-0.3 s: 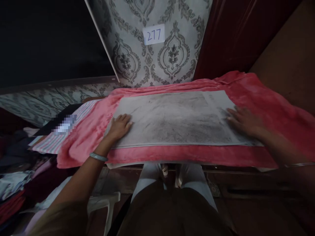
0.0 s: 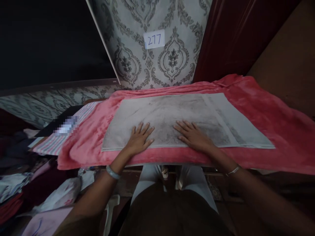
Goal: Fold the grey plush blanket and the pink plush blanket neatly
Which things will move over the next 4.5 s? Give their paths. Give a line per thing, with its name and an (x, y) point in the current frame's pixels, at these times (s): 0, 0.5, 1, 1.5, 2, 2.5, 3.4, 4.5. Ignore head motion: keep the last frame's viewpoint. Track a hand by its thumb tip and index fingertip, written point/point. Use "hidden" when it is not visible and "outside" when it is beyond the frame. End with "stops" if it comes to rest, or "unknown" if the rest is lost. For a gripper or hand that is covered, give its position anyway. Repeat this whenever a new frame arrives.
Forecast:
left hand: (152, 139)/(154, 128) (151, 148)/(151, 134) (147, 148)/(147, 141) (144, 145)/(146, 143) (143, 146)/(144, 148) (143, 148)/(143, 151) (123, 148)/(127, 147) (131, 139)/(130, 127)
right hand: (177, 135)/(172, 126) (170, 144)/(165, 132) (165, 146)/(160, 140) (166, 145)/(161, 142) (167, 147)/(162, 144) (167, 147)/(165, 147) (168, 146)/(167, 150) (149, 145)/(141, 137)

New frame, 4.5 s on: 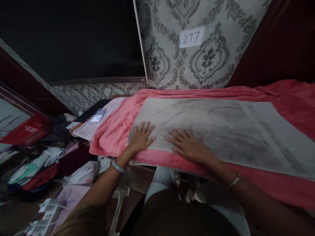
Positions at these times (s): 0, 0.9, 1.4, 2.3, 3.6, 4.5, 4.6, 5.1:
left hand: (154, 136)/(154, 125) (152, 137)/(149, 125) (158, 125)/(156, 120) (177, 124)/(171, 115) (201, 123)/(197, 113) (166, 122)/(162, 114) stops
right hand: (173, 146)/(166, 137) (206, 127)/(203, 117) (212, 134)/(209, 124) unknown

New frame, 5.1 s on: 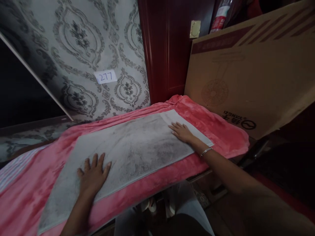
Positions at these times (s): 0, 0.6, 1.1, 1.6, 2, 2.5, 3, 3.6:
left hand: (107, 163)/(102, 155) (136, 151)/(133, 140) (181, 148)/(177, 137) (184, 160)/(186, 147) (166, 153)/(161, 141) (188, 143)/(181, 134) (153, 153)/(143, 143) (97, 178)/(86, 172)
right hand: (171, 131)/(168, 125) (174, 131)/(171, 127) (176, 129)/(172, 125) (177, 128)/(173, 126) (177, 129)/(173, 126) (179, 126)/(174, 124) (178, 130)/(174, 127) (178, 131)/(174, 128)

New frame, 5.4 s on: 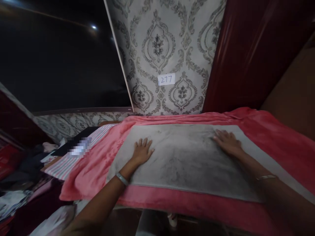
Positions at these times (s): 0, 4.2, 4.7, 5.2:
grey plush blanket: (187, 156) (178, 151) (176, 151) (173, 152)
right hand: (213, 138)/(214, 132) (259, 171)/(267, 159) (268, 181)/(264, 161) (251, 154)/(237, 136)

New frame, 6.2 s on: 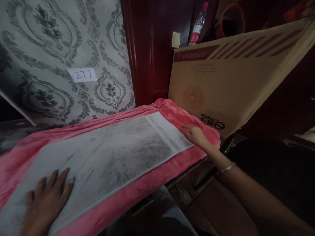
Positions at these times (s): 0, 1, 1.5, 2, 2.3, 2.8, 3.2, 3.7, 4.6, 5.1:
left hand: (72, 180)/(67, 170) (36, 222)/(24, 211) (65, 184)/(59, 170) (85, 165)/(81, 159) (107, 143)/(105, 138) (63, 153)/(58, 150) (103, 136)/(98, 132) (129, 131)/(126, 126) (144, 125)/(143, 121) (99, 139)/(97, 134)

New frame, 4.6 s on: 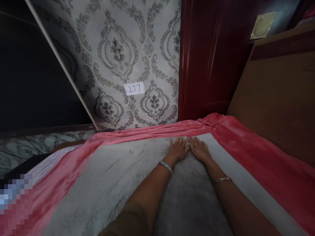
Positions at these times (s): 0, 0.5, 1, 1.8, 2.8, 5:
grey plush blanket: (160, 184) (160, 184) (160, 184) (160, 184) (158, 190) hidden
left hand: (189, 147)/(187, 140) (137, 149)/(137, 142) (97, 164)/(99, 158) (109, 210)/(107, 190) (62, 210)/(61, 201) unknown
right hand: (190, 144)/(186, 138) (189, 144)/(186, 139) (190, 145)/(188, 140) (179, 172)/(177, 157) (176, 167)/(175, 157) (209, 172)/(204, 162)

